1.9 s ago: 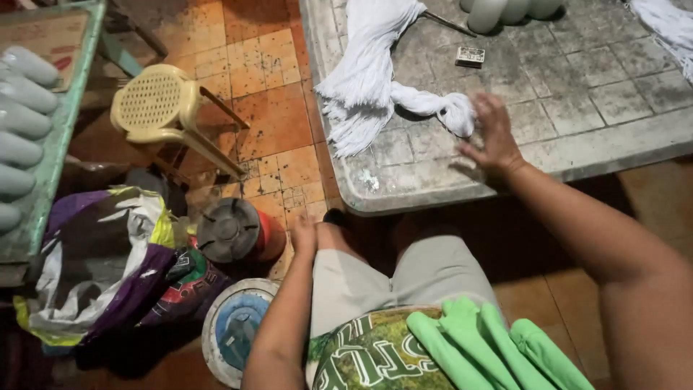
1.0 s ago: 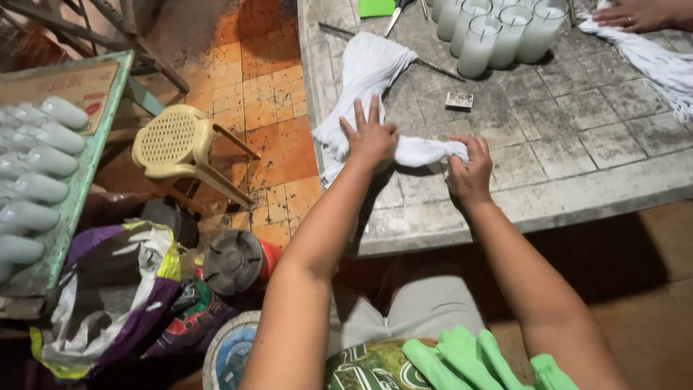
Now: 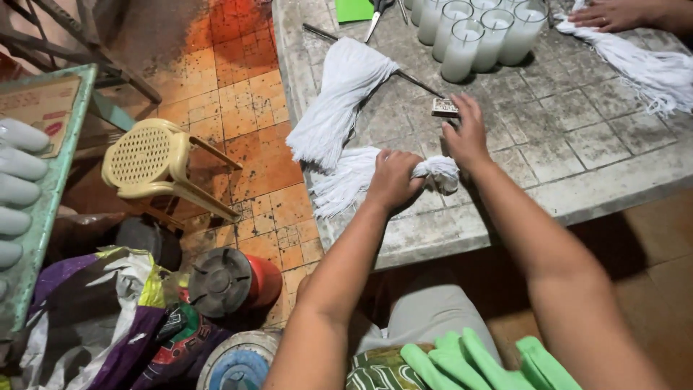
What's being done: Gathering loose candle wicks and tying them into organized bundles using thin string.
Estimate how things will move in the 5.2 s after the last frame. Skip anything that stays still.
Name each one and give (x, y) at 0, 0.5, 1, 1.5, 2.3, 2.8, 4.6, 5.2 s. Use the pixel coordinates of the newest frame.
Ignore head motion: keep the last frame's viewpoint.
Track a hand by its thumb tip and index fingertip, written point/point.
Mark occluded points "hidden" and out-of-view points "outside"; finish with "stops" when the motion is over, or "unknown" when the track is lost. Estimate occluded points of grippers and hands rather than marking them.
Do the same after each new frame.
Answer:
knotted white wick bundle: (379, 173) (380, 174) (373, 181) (380, 203) (368, 193) (363, 188) (355, 188) (355, 188)
small matchbox: (445, 107) (481, 130) (533, 137) stops
thin white wick strands: hidden hidden hidden hidden hidden hidden (594, 272) (428, 217)
left hand: (424, 179)/(423, 165) (424, 181)/(421, 169) (426, 189)/(425, 170) (333, 218)/(345, 196) (412, 195)/(403, 171) (389, 184)/(392, 178) (449, 211)/(447, 184) (339, 228)/(337, 242)
right hand: (445, 125)/(452, 96) (475, 147)/(484, 110) (423, 197)/(434, 139) (457, 210)/(448, 186) (434, 187)/(435, 175) (443, 182)/(447, 172) (503, 237)/(505, 233) (509, 202)/(509, 203)

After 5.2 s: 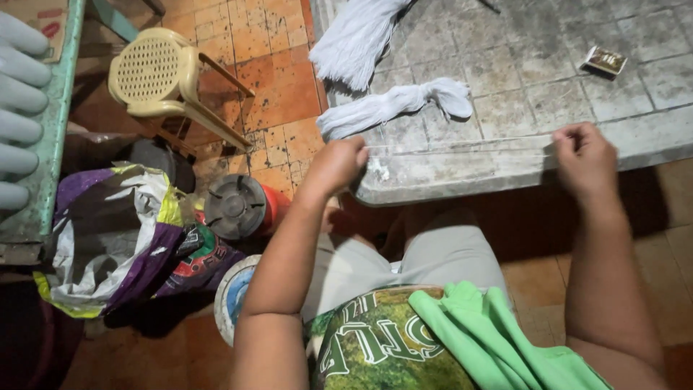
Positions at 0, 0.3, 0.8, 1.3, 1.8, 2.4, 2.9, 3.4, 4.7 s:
thin white wick strands: (466, 146) (458, 150) (465, 151) (469, 146) (472, 147) (434, 170) (428, 153) (443, 143) (588, 186)
left hand: (367, 150)/(364, 166) (341, 148)/(340, 149) (366, 158)/(360, 161) (360, 165)/(354, 166) (377, 152)/(370, 140) (439, 158)/(439, 152) (428, 142)/(426, 134) (438, 145)/(437, 141) (435, 96)/(432, 89)
right hand: (560, 137)/(558, 138) (577, 131)/(580, 135) (571, 132)/(573, 136) (597, 129)/(602, 119) (585, 116)/(619, 88) (449, 156)/(478, 115) (438, 150)/(437, 150) (446, 142)/(450, 137) (515, 70)/(515, 68)

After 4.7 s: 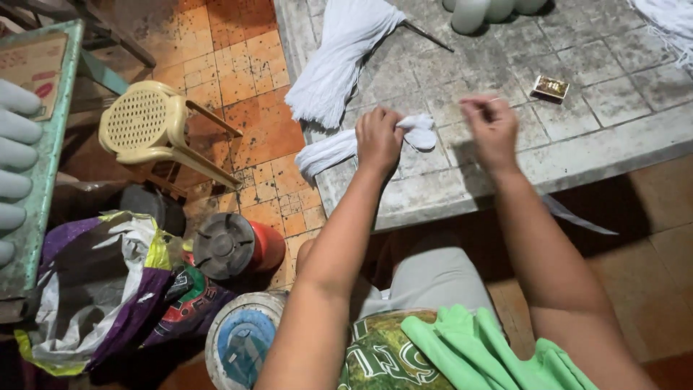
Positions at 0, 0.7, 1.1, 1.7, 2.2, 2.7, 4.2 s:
thin white wick strands: (547, 202) (509, 172) (474, 110) (570, 172) (440, 189) (438, 189) (442, 181)
left hand: (403, 128)/(399, 121) (399, 134)/(401, 127) (402, 130)/(400, 120) (416, 124)/(419, 106) (442, 170)/(440, 152) (421, 164)/(418, 157) (379, 172)/(382, 170)
right hand: (468, 102)/(467, 100) (435, 120)/(436, 116) (489, 107)/(490, 109) (573, 153)/(580, 138) (444, 158)/(448, 159) (444, 164)/(447, 165) (473, 153)/(473, 144)

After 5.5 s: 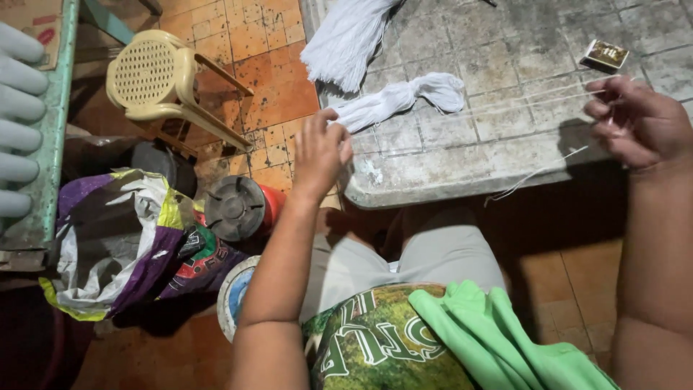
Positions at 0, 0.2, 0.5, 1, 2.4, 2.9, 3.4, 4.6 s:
thin white wick strands: (509, 105) (520, 101) (457, 155) (445, 163) (456, 134) (420, 48) outside outside
left hand: (353, 146)/(346, 142) (330, 148)/(328, 145) (451, 153)/(454, 123) (453, 155)/(454, 144) (443, 135)/(441, 125) (430, 63)/(434, 60) (450, 17)/(448, 26) outside
right hand: (617, 87)/(611, 89) (568, 93)/(577, 92) (439, 152)/(435, 151) (458, 140)/(448, 145) (487, 115)/(476, 125) (384, 79)/(383, 17) outside unknown

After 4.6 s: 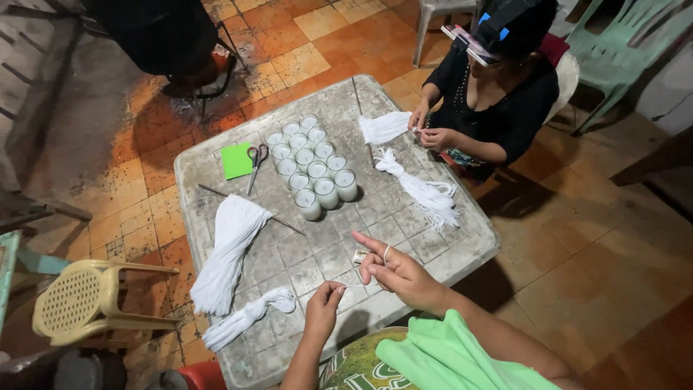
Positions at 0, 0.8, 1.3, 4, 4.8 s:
thin white wick strands: (366, 273) (392, 265) (395, 263) (314, 299) (307, 314)
left hand: (341, 289)/(344, 292) (364, 281)/(368, 285) (369, 273)/(371, 278) (236, 353)/(236, 351) (192, 362)/(191, 355)
right hand: (369, 268)/(355, 234) (404, 262)/(388, 229) (407, 284)/(392, 225) (308, 304)/(312, 281) (299, 303)/(298, 299)

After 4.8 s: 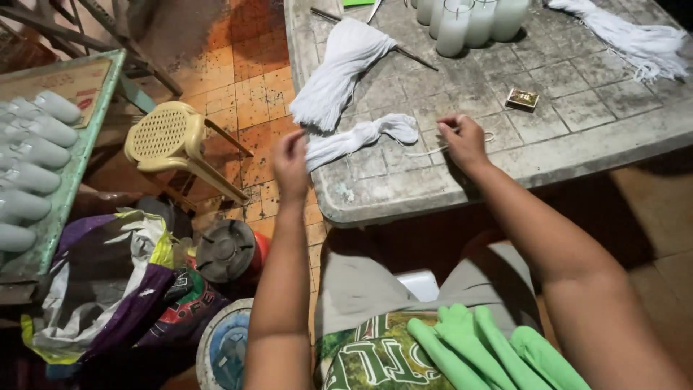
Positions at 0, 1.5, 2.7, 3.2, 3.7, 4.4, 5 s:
thin white wick strands: (444, 146) (436, 137) (442, 139) (446, 136) (442, 142) (438, 139) (435, 134)
left hand: (305, 141)/(304, 134) (395, 126)/(396, 115) unknown
right hand: (437, 128)/(437, 124) (417, 114)/(420, 114) (423, 124)/(425, 106) (425, 121)/(428, 102) (424, 123)/(424, 109) (410, 120)/(413, 113) (402, 112)/(405, 110)

